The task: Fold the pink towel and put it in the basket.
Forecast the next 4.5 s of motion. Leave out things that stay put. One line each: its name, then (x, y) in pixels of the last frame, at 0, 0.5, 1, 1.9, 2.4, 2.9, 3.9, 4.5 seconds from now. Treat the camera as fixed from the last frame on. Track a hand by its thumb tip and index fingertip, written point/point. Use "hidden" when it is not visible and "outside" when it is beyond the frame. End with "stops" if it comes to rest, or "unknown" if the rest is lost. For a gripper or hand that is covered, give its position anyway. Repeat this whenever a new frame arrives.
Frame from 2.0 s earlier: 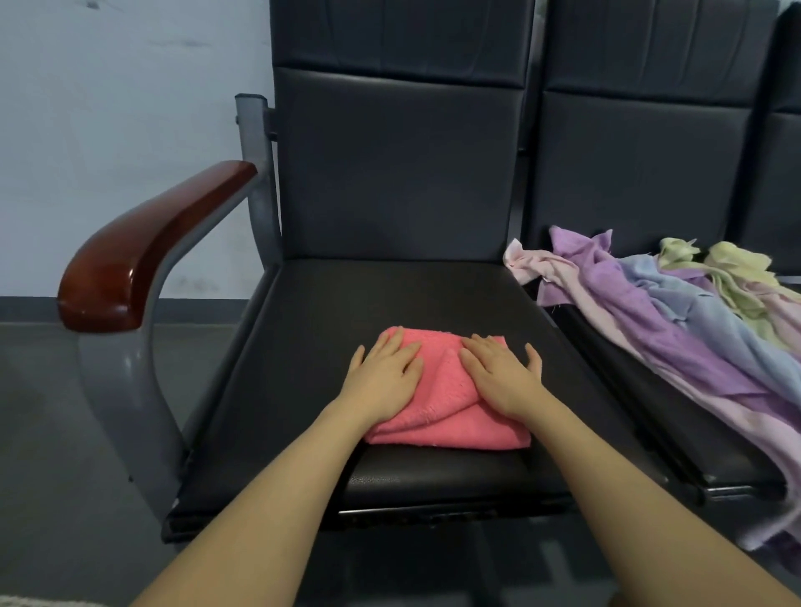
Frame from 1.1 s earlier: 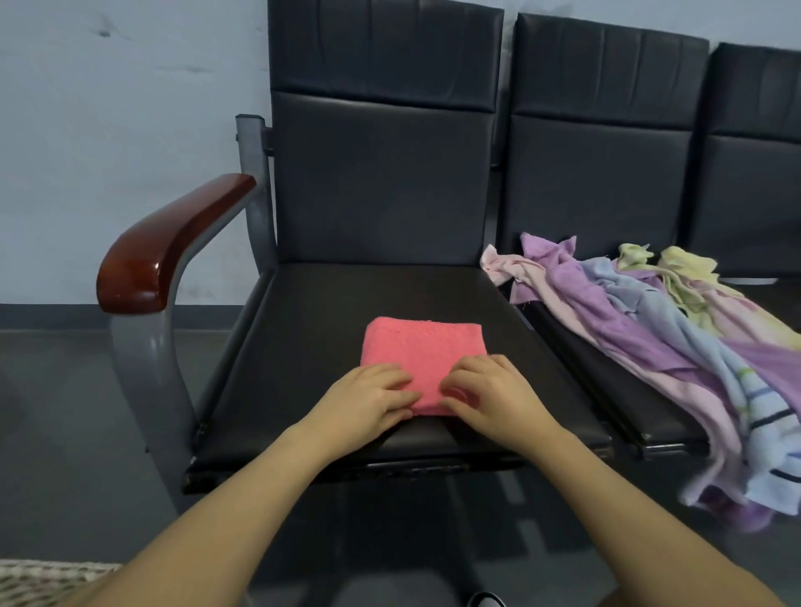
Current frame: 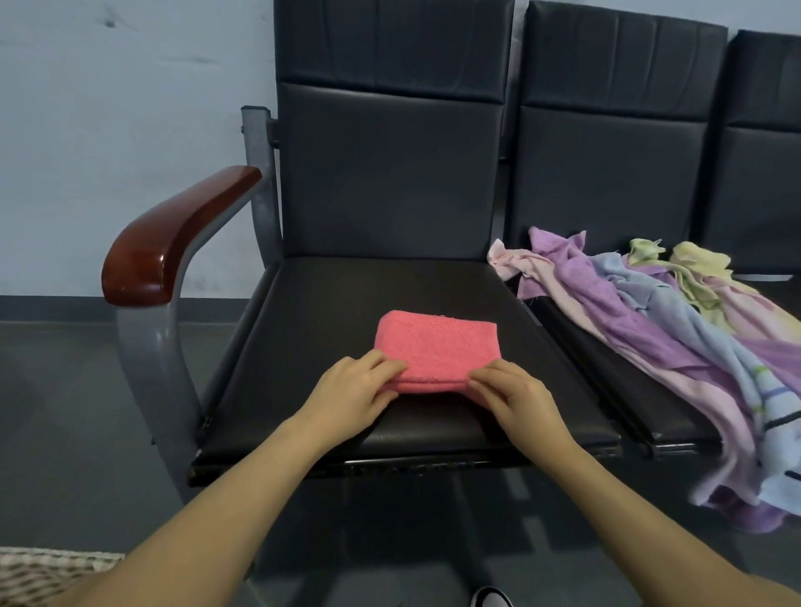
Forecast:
bright pink towel: (437, 353) (445, 353) (452, 352) (455, 349) (433, 373) (435, 377) (228, 351) outside
left hand: (394, 395)/(400, 373) (400, 357)/(395, 346) (402, 311)/(392, 316) (427, 325)/(432, 310) (394, 352)/(396, 331) (393, 351)/(380, 334) (146, 317)/(142, 278) outside
right hand: (467, 383)/(464, 381) (504, 405)/(502, 389) (501, 346)/(502, 341) (491, 328)/(483, 328) (485, 345)/(477, 343) (476, 357)/(472, 336) (288, 316)/(262, 302) outside

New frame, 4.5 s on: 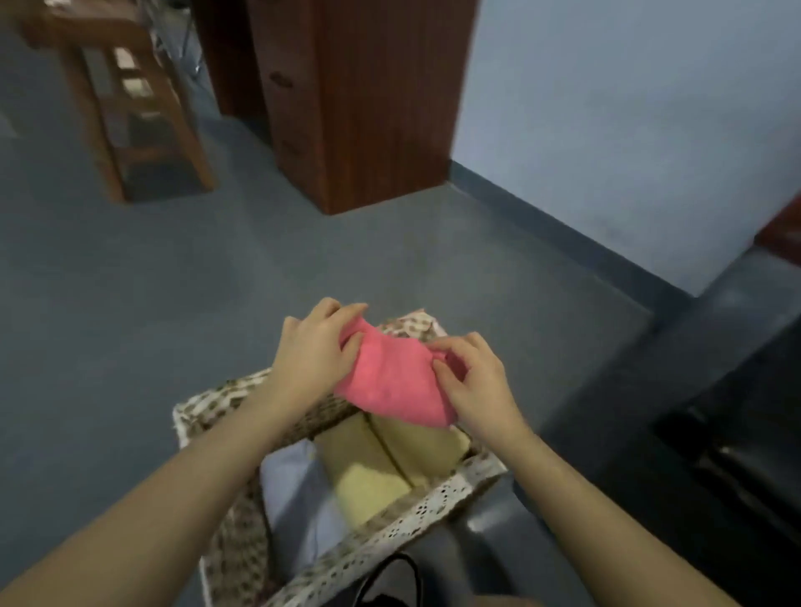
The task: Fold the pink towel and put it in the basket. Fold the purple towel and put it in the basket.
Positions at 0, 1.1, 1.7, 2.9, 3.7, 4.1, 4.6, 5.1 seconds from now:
bright pink towel: (394, 377) (367, 471) (366, 473) hidden hidden hidden hidden hidden
left hand: (359, 333)/(363, 308) (352, 451)/(349, 440) (359, 456)/(357, 442) unknown
right hand: (439, 366)/(423, 352) (384, 459)/(369, 436) (385, 462)/(367, 439) unknown

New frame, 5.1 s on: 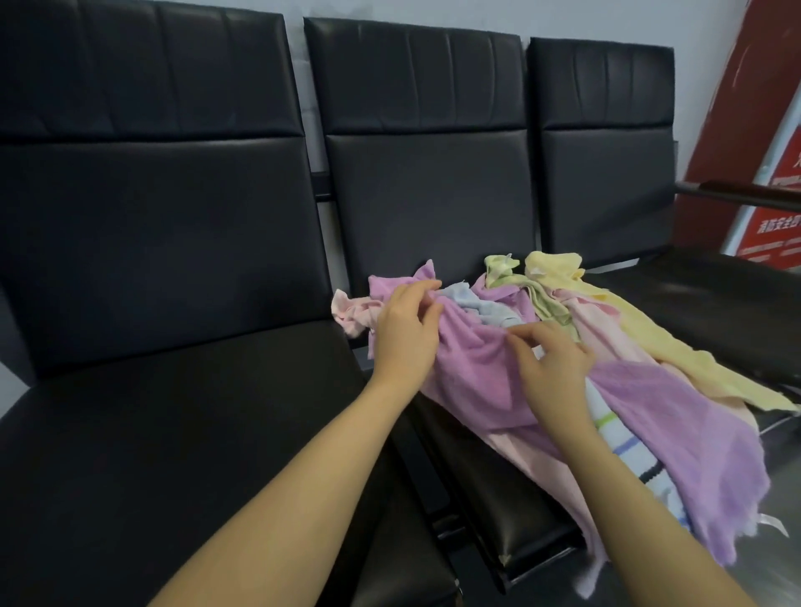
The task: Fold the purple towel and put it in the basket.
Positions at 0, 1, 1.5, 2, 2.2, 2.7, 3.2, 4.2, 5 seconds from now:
purple towel: (473, 360) (276, 398) (175, 581) (215, 538) (207, 536) (207, 555) (226, 551) outside (145, 600)
left hand: (436, 303)/(439, 284) (195, 273)/(204, 241) (110, 486)/(134, 475) (122, 486)/(120, 467) (129, 480)/(129, 448) (204, 465)/(228, 441) (165, 509)/(167, 478) outside/(136, 577) outside/(49, 557)
right hand: (513, 333)/(503, 335) (327, 300)/(310, 297) (239, 482)/(230, 497) (248, 459)/(262, 447) (239, 459)/(238, 437) (334, 410)/(307, 400) (295, 462)/(281, 452) (183, 486)/(153, 483) (78, 588)/(104, 569)

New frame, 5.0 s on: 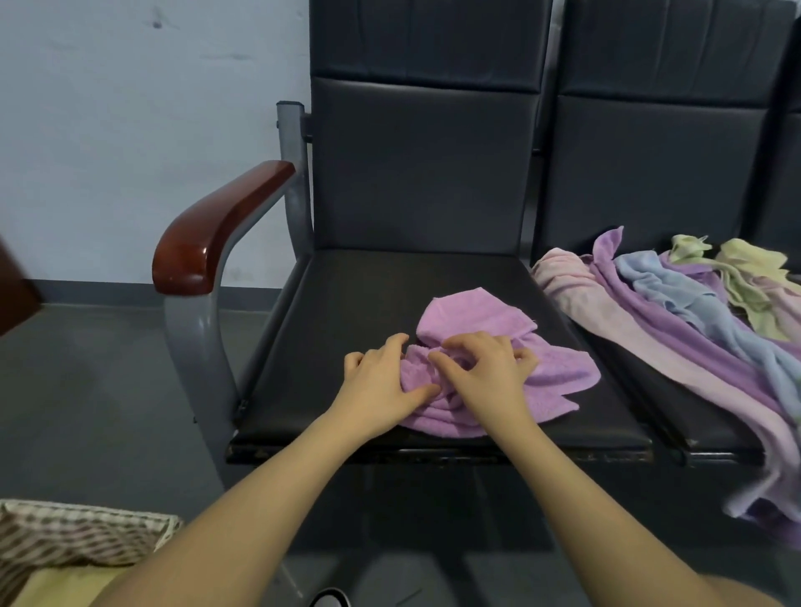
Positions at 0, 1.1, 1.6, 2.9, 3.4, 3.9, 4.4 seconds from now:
purple towel: (488, 357) (486, 371) (478, 360) (464, 287) (437, 310) (432, 325) (450, 219)
left hand: (437, 379)/(409, 330) (469, 362)/(469, 341) (424, 261)/(432, 250) (252, 8)/(272, 6) (292, 111)/(300, 106) (314, 174)/(306, 193) (331, 68)/(341, 77)
right hand: (436, 346)/(439, 345) (517, 359)/(517, 356) (543, 301)/(531, 280) (724, 52)/(728, 0) (646, 165)/(628, 167) (588, 210)/(588, 218) (576, 95)/(573, 93)

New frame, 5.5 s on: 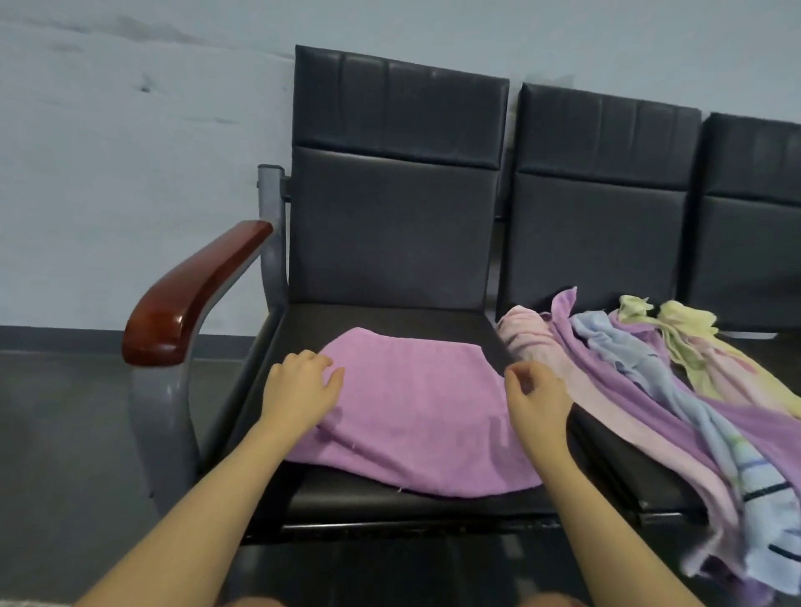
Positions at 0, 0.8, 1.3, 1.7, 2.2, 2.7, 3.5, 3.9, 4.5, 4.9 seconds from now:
purple towel: (416, 411) (402, 424) (400, 416) (407, 414) (412, 426) (406, 431) (404, 431) (404, 431) (410, 419) (413, 375)
left hand: (336, 363)/(329, 359) (351, 329)/(350, 328) (370, 316)/(367, 318) (362, 311)/(356, 312) (344, 364)/(342, 359) (354, 346)/(350, 346) (333, 339)/(330, 338) (338, 329)/(333, 332) (327, 319)/(327, 320) (302, 258)/(309, 260)
right hand: (510, 375)/(504, 375) (472, 342)/(479, 340) (478, 348)/(475, 348) (496, 340)/(488, 323) (511, 383)/(507, 377) (502, 360)/(497, 363) (491, 363)/(484, 366) (496, 364)/(499, 365) (503, 347)/(500, 348) (542, 292)/(538, 291)

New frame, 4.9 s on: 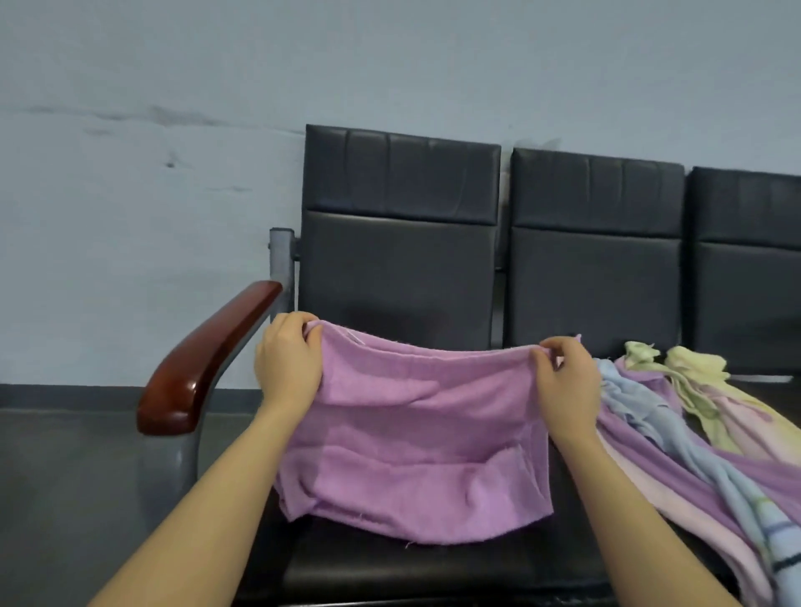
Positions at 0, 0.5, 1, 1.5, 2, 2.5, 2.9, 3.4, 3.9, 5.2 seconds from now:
purple towel: (419, 438) (430, 390) (433, 431) (428, 452) (430, 334) (434, 388) (437, 470) (428, 452) (422, 447) (405, 498)
left hand: (310, 323)/(316, 324) (272, 225)/(280, 229) (297, 264)/(299, 253) (321, 329)/(326, 330) (338, 239)/(342, 238) (316, 337)/(325, 336) (316, 404)/(315, 401) (333, 381)/(333, 379) (344, 390)/(341, 378) (310, 464)/(309, 448)
right hand: (542, 350)/(539, 349) (621, 271)/(613, 272) (615, 301)/(608, 286) (556, 356)/(547, 356) (555, 269)/(552, 267) (564, 348)/(562, 341) (558, 418)/(550, 416) (526, 402)/(521, 402) (495, 403)/(497, 400) (405, 483)/(400, 457)

